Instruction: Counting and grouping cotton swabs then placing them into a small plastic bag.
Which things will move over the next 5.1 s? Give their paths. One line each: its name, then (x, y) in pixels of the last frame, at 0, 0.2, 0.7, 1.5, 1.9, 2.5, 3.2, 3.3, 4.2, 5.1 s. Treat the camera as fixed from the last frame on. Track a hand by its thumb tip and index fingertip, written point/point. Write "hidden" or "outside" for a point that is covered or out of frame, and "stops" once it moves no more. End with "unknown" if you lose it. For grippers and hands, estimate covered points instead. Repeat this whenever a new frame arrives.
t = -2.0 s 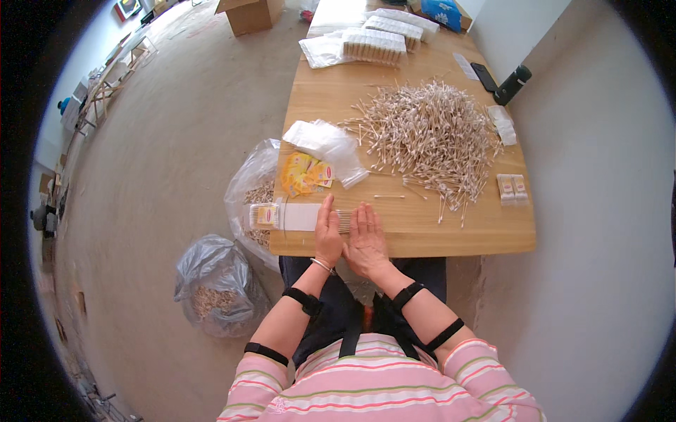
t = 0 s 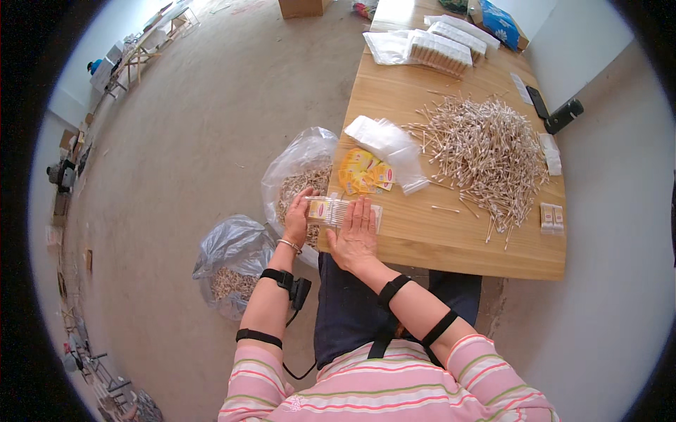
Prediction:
bunch of wooden cotton swabs: hidden hidden hidden hidden hidden (456, 216) (437, 213) (440, 217) (439, 223) (441, 224)
left hand: (305, 197)/(311, 188) (305, 196)/(314, 188) (299, 193)/(307, 185) (306, 195)/(304, 188) (396, 231)/(400, 207) (428, 231)/(432, 210) (428, 230)/(432, 218) (430, 229)/(432, 214) (429, 229)/(433, 221) (434, 237)/(435, 224)
right hand: (329, 232)/(355, 200) (324, 231)/(351, 200) (337, 212)/(351, 190) (336, 209)/(336, 189) (442, 206)/(447, 191) (485, 226)/(498, 223) (440, 215)/(446, 205) (451, 214)/(457, 206) (443, 224)/(453, 213) (450, 224)/(452, 218)

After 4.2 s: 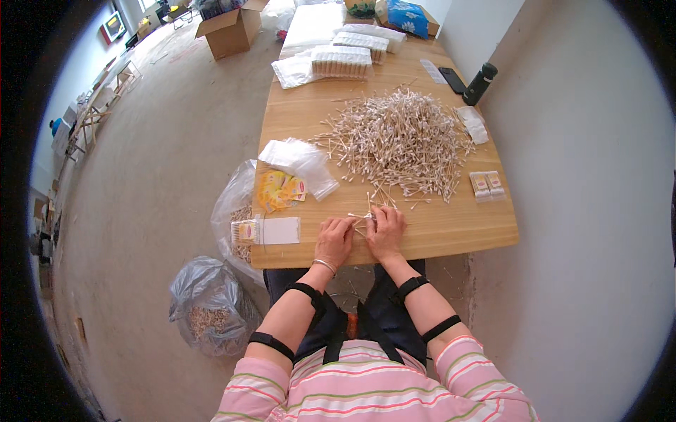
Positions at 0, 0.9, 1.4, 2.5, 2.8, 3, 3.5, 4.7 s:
bunch of wooden cotton swabs: (361, 220) (363, 221) (363, 224) (349, 222) (345, 228) (346, 225) (347, 220) (339, 225)
left hand: (352, 228)/(353, 220) (360, 234)/(357, 222) (356, 231)/(358, 218) (336, 223)/(338, 206) (330, 221)/(332, 203) (330, 222)/(332, 204) (328, 218)/(329, 204) (319, 213)/(322, 201)
right hand: (368, 221)/(374, 208) (375, 219)/(375, 213) (372, 221)/(372, 206) (347, 237)/(358, 207) (343, 244)/(353, 211) (344, 244)/(353, 209) (349, 226)/(358, 200) (334, 245)/(345, 213)

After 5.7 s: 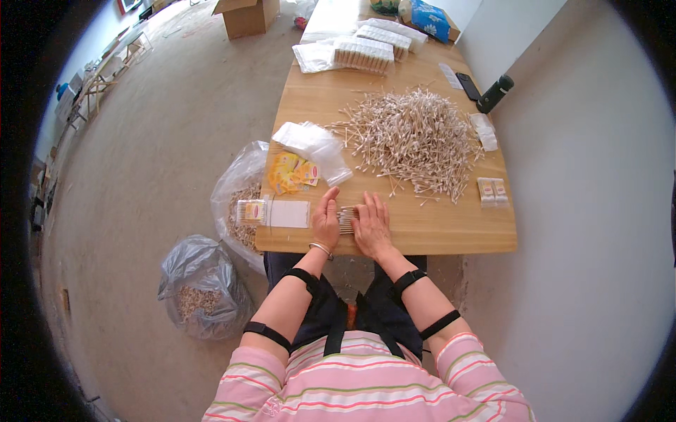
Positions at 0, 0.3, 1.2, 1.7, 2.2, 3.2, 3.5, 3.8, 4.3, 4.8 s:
left hand: (331, 199)/(335, 189) (330, 199)/(334, 188) (318, 195)/(328, 185) (322, 199)/(331, 188) (325, 200)/(332, 190) (346, 253)/(340, 227) (347, 249)/(340, 223) (347, 247)/(340, 222) (347, 241)/(341, 217) (341, 236)/(340, 216)
right hand: (354, 220)/(356, 206) (373, 205)/(378, 190) (350, 224)/(362, 196) (348, 214)/(357, 191) (332, 244)/(353, 206) (336, 247)/(355, 204) (344, 244)/(354, 205) (345, 243)/(355, 205) (343, 241)/(355, 204) (340, 239)/(353, 204)

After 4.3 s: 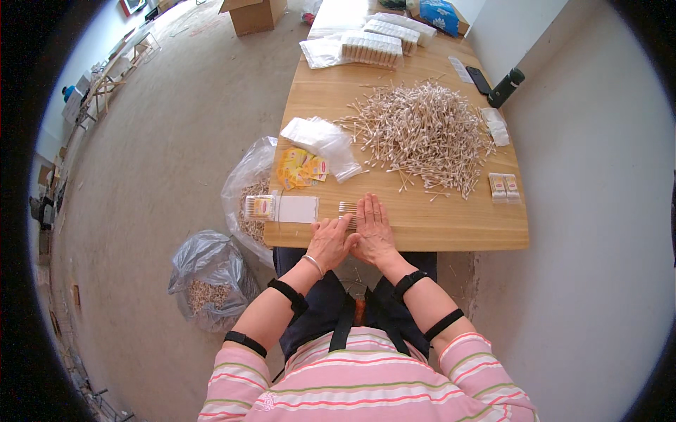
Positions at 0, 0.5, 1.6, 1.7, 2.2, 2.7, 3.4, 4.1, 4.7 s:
bunch of wooden cotton swabs: (352, 214) (352, 214) (340, 216) (334, 213) (302, 210) (302, 211) (285, 210) (283, 208) hidden
left hand: (357, 236)/(351, 212) (350, 231)/(349, 211) (330, 203)/(329, 191) (321, 200)/(324, 189) (286, 197)/(292, 187) (284, 201)/(279, 185) (256, 199)/(260, 192) (250, 196)/(256, 189) (257, 196)/(264, 188)
right hand: (353, 236)/(364, 199) (349, 234)/(363, 199) (332, 233)/(351, 203) (325, 230)/(345, 202) (297, 228)/(313, 198) (297, 230)/(315, 198) (277, 231)/(295, 199) (287, 203)/(295, 183) (267, 200)/(269, 185)

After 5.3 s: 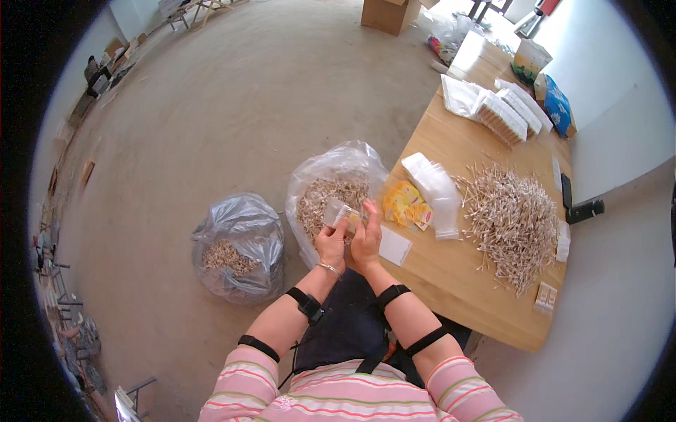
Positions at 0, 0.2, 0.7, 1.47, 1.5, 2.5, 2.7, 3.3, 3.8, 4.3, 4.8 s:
small clear plastic bag with yellow label: (346, 217) (347, 215) (343, 214) (349, 218) (349, 218) (354, 217) (355, 218) (345, 211) (339, 224) (410, 281) (434, 292)
left hand: (345, 218)/(345, 226) (353, 220)/(351, 225) (355, 215)/(354, 212) (357, 223)/(354, 228) (356, 224)/(354, 228) (351, 206)/(351, 205) (354, 205)/(356, 209) (349, 205)/(345, 213) (336, 209)/(337, 213) (413, 301)/(420, 293) (435, 305)/(439, 299)
right hand: (361, 221)/(364, 204) (361, 220)/(363, 204) (358, 219)/(360, 203) (360, 216)/(363, 201) (360, 216)/(362, 201) (363, 212)/(366, 200) (363, 214)/(367, 200) (348, 214)/(361, 195) (355, 212)/(351, 203) (407, 281)/(415, 274) (438, 303)/(444, 288)

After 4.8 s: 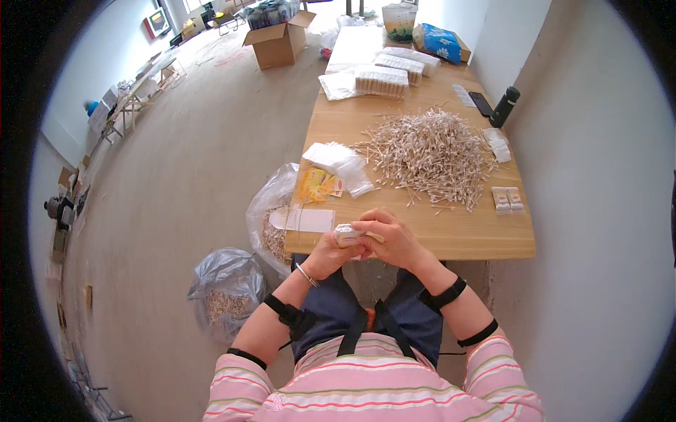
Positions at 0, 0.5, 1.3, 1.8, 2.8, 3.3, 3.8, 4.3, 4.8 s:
left hand: (363, 246)/(366, 241) (359, 249)/(361, 246) (364, 242)/(366, 236) (357, 236)/(358, 236) (355, 243)/(354, 238) (351, 243)/(350, 238) (355, 242)/(354, 234) (354, 238)/(353, 236) (354, 235)/(352, 236)
right hand: (360, 242)/(356, 226) (358, 240)/(360, 238) (361, 231)/(362, 230) (365, 234)/(369, 235) (370, 242)/(368, 238) (370, 241)/(371, 236) (365, 240)/(365, 232) stops

